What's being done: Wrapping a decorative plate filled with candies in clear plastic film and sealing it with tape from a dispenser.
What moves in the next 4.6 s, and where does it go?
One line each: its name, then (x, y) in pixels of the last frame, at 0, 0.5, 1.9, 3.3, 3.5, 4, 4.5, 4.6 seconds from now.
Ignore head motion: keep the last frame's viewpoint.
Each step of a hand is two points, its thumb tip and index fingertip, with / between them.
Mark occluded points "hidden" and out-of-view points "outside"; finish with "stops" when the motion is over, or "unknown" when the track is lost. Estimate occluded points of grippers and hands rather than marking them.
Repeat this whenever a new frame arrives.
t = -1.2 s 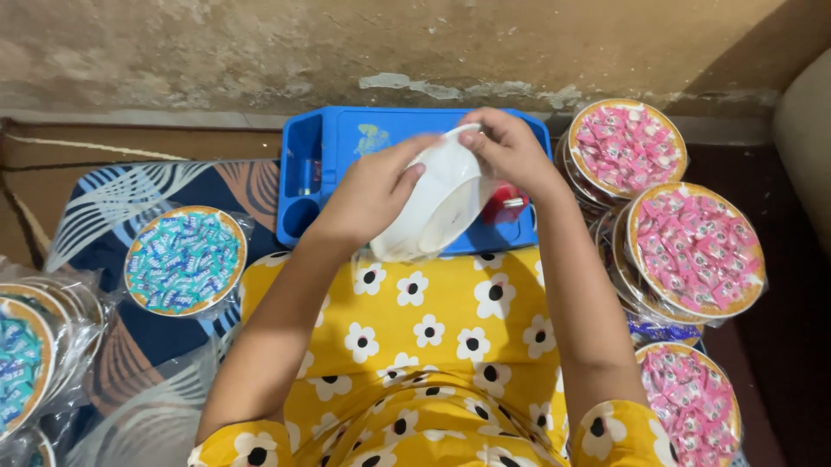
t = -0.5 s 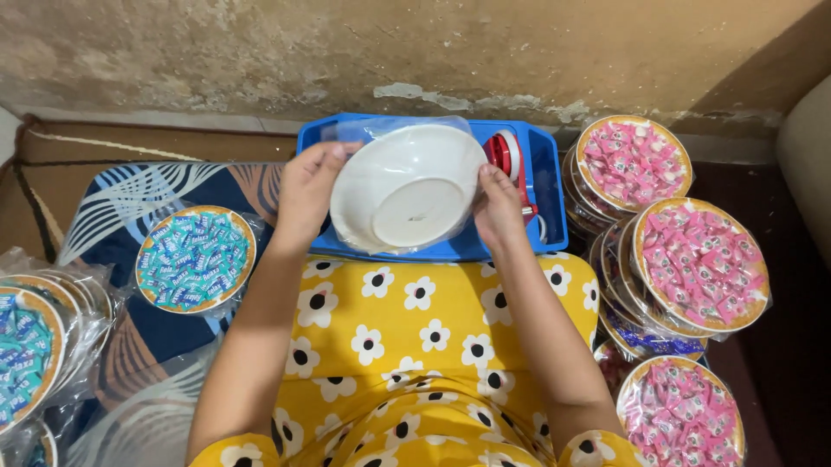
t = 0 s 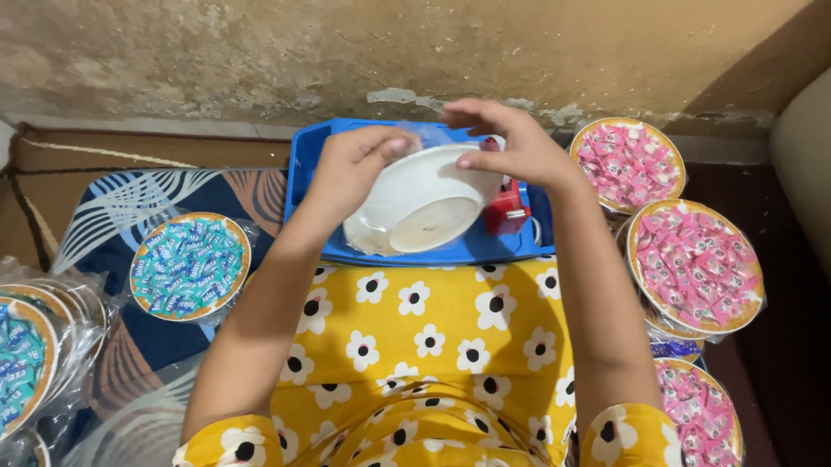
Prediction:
plastic-wrapped plate of blue candies: (421, 197) (430, 196) (444, 205) (446, 205) (448, 205) (454, 206) stops
left hand: (408, 138)/(418, 132) (402, 169)/(412, 148) (384, 195)/(419, 185) (391, 187)/(427, 174) (395, 187)/(432, 174) (402, 194)/(441, 184) (407, 195)/(444, 190) (408, 196)/(445, 191)
right hand: (456, 171)/(449, 107) (451, 138)/(438, 135) (507, 125)/(491, 112) (523, 223)/(516, 239) (523, 225)/(512, 238) (515, 240)/(518, 242) (547, 209)/(556, 189) (537, 203)/(545, 183)

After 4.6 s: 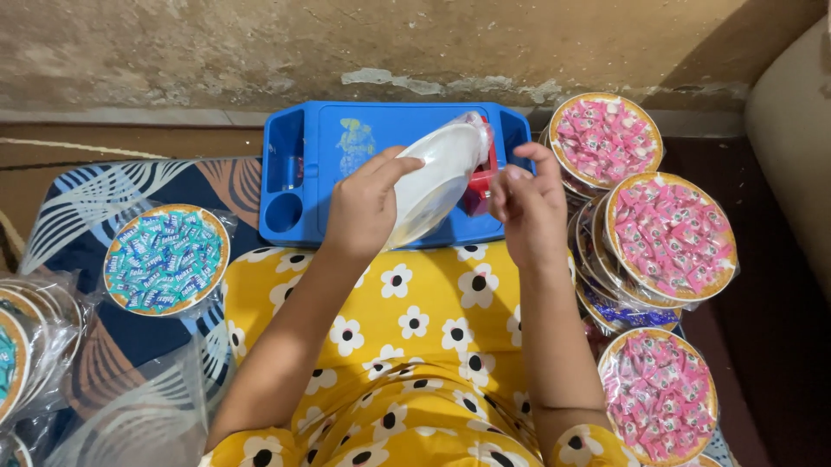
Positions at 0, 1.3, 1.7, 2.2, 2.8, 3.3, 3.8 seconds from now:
plastic-wrapped plate of blue candies: (432, 179) (428, 175) (431, 174) (430, 176) (433, 190) (403, 234) (395, 213)
left hand: (382, 170)/(420, 163) (375, 167)/(414, 160) (379, 164)/(418, 160) (376, 163)/(416, 155) (365, 182)/(405, 177) (392, 283)/(415, 290) (305, 206)/(309, 180)
right hand: (513, 172)/(521, 152) (445, 180)/(464, 172) (443, 187)/(463, 183) (438, 178)/(462, 189) (497, 189)/(480, 195) (479, 208)/(454, 201) (464, 254)/(460, 201)

